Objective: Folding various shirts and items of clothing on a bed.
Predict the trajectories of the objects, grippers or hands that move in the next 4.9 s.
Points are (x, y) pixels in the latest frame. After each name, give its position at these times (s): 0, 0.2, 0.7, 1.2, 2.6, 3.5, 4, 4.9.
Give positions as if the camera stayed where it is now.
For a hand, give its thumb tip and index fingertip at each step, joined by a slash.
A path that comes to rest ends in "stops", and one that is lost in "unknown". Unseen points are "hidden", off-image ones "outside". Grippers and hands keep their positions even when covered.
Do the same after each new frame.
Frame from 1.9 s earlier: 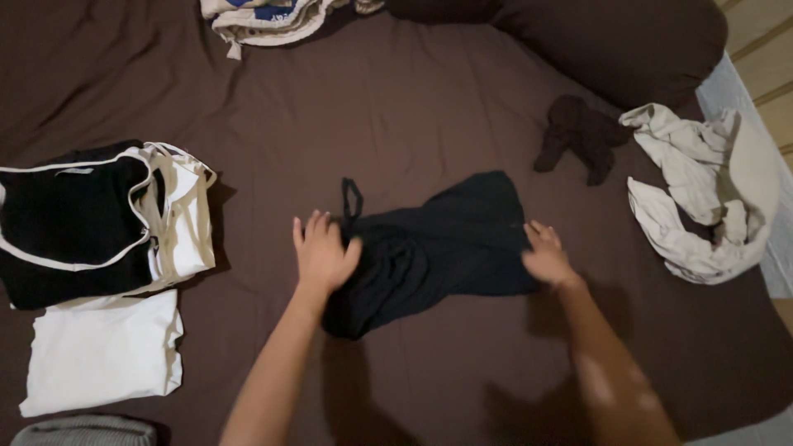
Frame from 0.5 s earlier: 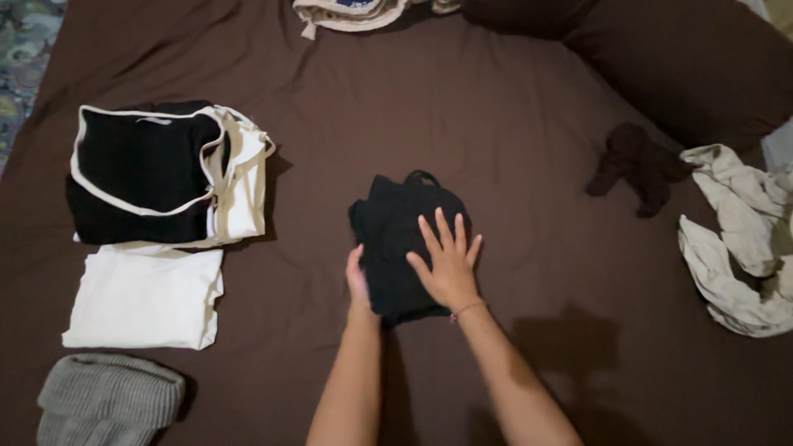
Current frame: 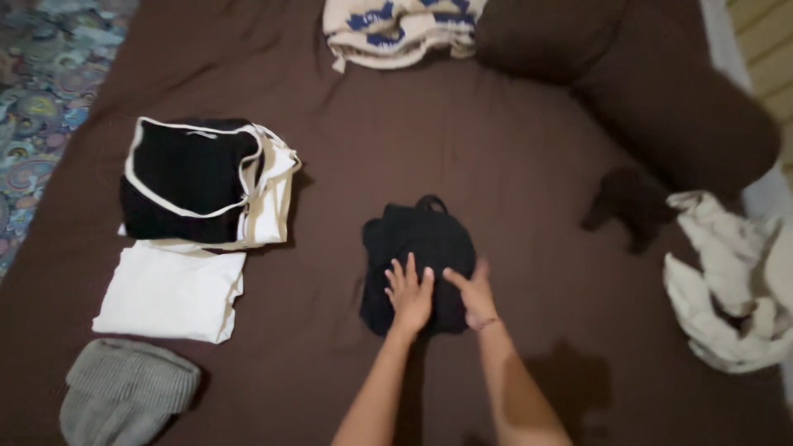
black strappy top: (418, 264) (406, 263) (342, 211) (271, 236) (250, 183) (197, 160) stops
cream T-shirt: (734, 282) (734, 282) (734, 282) (734, 282) (734, 282) (734, 282) (742, 277) (749, 309)
left hand: (428, 270)/(407, 253) (368, 258)/(392, 251) (242, 252)/(279, 212) outside/(62, 211) (137, 175)/(112, 137) (363, 232)/(348, 189) (601, 293)/(597, 249) (673, 313)/(666, 259)
right hand: (442, 269)/(470, 244) (416, 286)/(425, 253) (361, 277)/(401, 228) (209, 228)/(221, 202) (178, 167)/(198, 130) (525, 287)/(562, 270) (715, 338)/(736, 340) outside

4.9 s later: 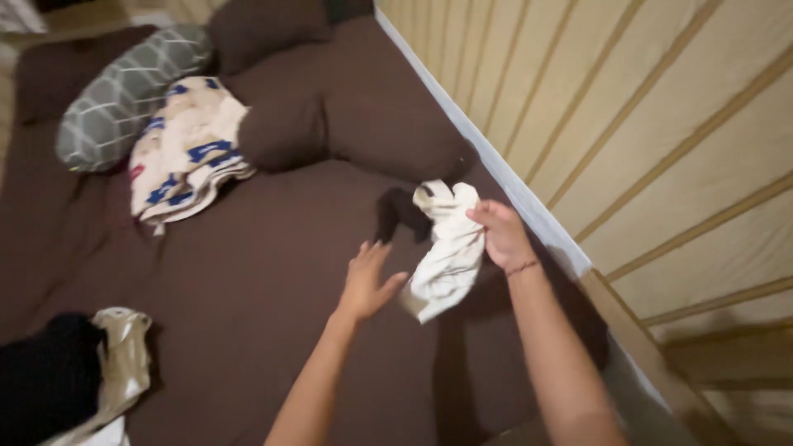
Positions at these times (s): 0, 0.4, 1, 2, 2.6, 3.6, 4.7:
cream T-shirt: (446, 250) (346, 311) (198, 325) (253, 268) (301, 225) (160, 220) (317, 317)
left hand: (403, 280)/(387, 249) (320, 241)/(308, 210) (175, 256)/(171, 234) outside (103, 105)/(103, 110) outside (258, 284)/(256, 267)
right hand: (473, 213)/(472, 212) (356, 224)/(365, 217) (233, 239)/(223, 229) (407, 96)/(416, 96) (320, 162)/(312, 145) (227, 215)/(242, 209) (318, 247)/(325, 236)

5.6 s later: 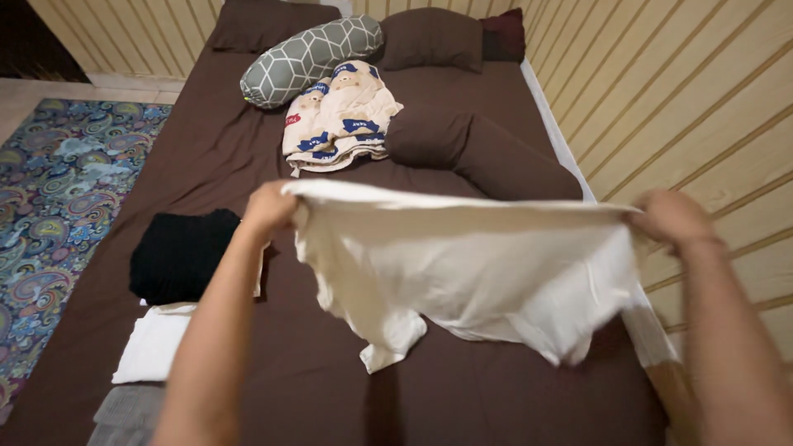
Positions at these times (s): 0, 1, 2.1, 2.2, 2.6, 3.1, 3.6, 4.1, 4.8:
cream T-shirt: (465, 266) (391, 275) (391, 268) (392, 264) (395, 271) (394, 277) (390, 279) (390, 297) (366, 292)
left hand: (295, 197)/(304, 188) (270, 367)/(283, 347) (274, 295)/(274, 292) (276, 284)/(276, 280) (299, 234)/(281, 213) (309, 215)/(297, 210) (275, 259)/(277, 259) (291, 299)/(277, 283) (392, 293)/(389, 282)
right hand: (627, 214)/(632, 215) (501, 330)/(499, 322) (515, 290)/(508, 284) (512, 279)/(506, 276) (495, 239)/(496, 236) (469, 220)/(464, 210) (498, 248)/(498, 239) (502, 288)/(518, 289) (429, 285)/(433, 274)

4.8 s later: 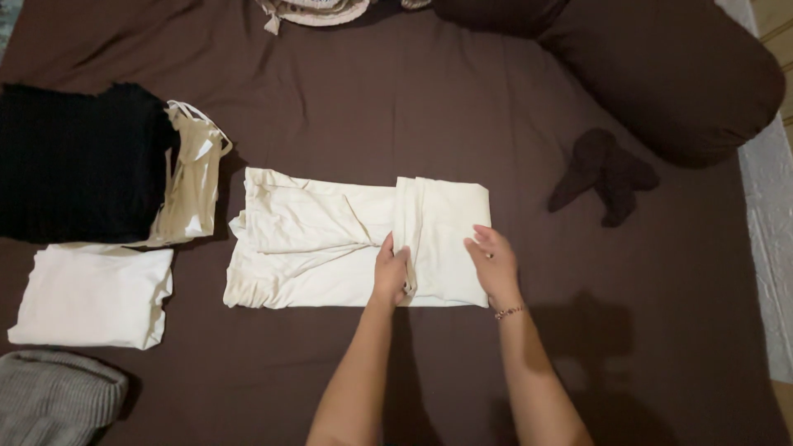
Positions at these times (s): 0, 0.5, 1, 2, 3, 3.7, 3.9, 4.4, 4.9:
cream T-shirt: (372, 243) (368, 240) (304, 224) (277, 227) (164, 314) (152, 150) (135, 146) (101, 163) (102, 166)
left hand: (409, 248)/(405, 228) (392, 241)/(381, 218) (213, 265)/(256, 229) (218, 232)/(254, 200) (22, 348)/(51, 318) (34, 182)/(32, 173) (16, 171)/outside (120, 189)/(83, 152) (394, 338)/(379, 302)
right hand: (463, 244)/(470, 226) (459, 246)/(458, 233) (294, 262)/(309, 225) (217, 329)/(195, 299) (120, 331)/(133, 296) (171, 175)/(188, 160) (155, 169)/(172, 132) (319, 241)/(346, 219) (507, 224)/(518, 216)

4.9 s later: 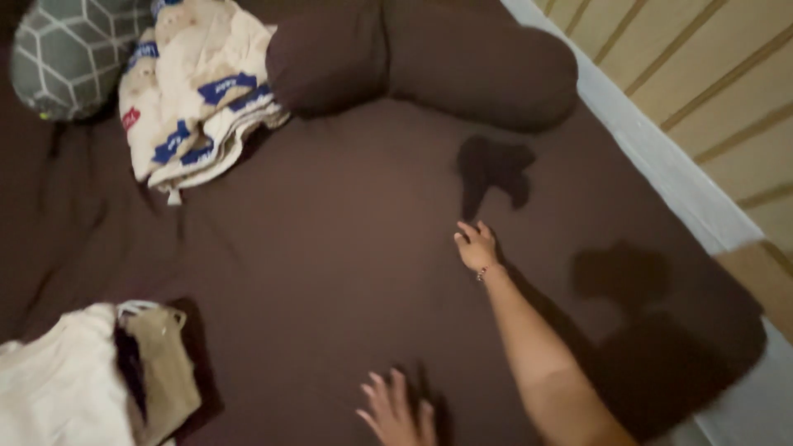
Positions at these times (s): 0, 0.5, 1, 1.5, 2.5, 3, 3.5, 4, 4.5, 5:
small dark brown top: (494, 171) (476, 174) (356, 226) (368, 245) (331, 246) (330, 254) (371, 211) (324, 168) (338, 223) (373, 278)
left hand: (417, 394)/(385, 369) (396, 267)/(374, 240) (329, 187)/(306, 177) (101, 265)/(92, 239) unknown
right hand: (456, 236)/(461, 224) (432, 171)/(426, 167) (416, 94)/(401, 87) (442, 48)/(432, 78) (345, 299)/(328, 226) (361, 300)/(343, 250) (574, 209)/(540, 164) (566, 78)/(555, 68) (458, 131)/(449, 116) (472, 288)/(461, 283)

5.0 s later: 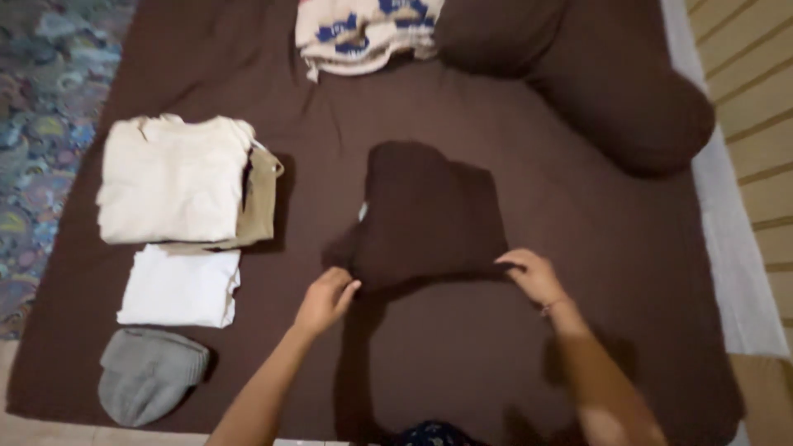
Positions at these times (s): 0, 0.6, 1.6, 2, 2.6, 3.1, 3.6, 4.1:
small dark brown top: (428, 217) (432, 232) (426, 225) (427, 241) (395, 235) (373, 233) (205, 297) (127, 272)
left hand: (354, 280)/(348, 276) (372, 251)/(363, 261) (357, 176)/(361, 172) (353, 245)/(360, 229) (347, 219)/(374, 206) (357, 226)/(345, 213) (183, 323)/(200, 313) (84, 311)/(120, 275)
right hand: (507, 269)/(500, 259) (495, 277)/(505, 266) (490, 191)/(487, 185) (505, 233)/(509, 227) (415, 225)/(424, 213) (390, 239)/(401, 218) (208, 346)/(180, 326) (241, 299)/(238, 289)

